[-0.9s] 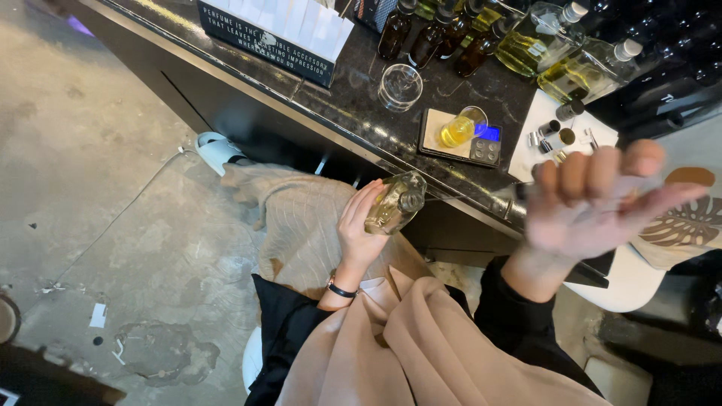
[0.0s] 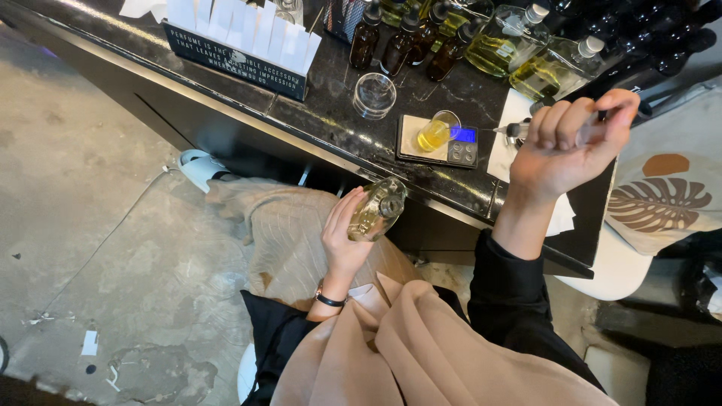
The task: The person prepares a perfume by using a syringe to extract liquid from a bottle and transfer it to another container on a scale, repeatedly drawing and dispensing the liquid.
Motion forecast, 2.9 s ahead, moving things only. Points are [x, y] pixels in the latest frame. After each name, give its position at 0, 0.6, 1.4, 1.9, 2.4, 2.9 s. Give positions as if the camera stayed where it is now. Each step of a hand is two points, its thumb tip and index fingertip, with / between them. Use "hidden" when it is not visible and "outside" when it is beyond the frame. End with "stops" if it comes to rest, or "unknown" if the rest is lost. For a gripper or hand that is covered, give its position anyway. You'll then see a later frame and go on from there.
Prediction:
clear syringe with long needle: [549, 129] [544, 196] [419, 198] [516, 194] [598, 201] [523, 204]
right hand: [628, 116]/[595, 112] [638, 197]/[600, 195] [463, 188]/[431, 202] [603, 189]/[560, 188] [713, 223]/[667, 213] [630, 202]/[566, 207]

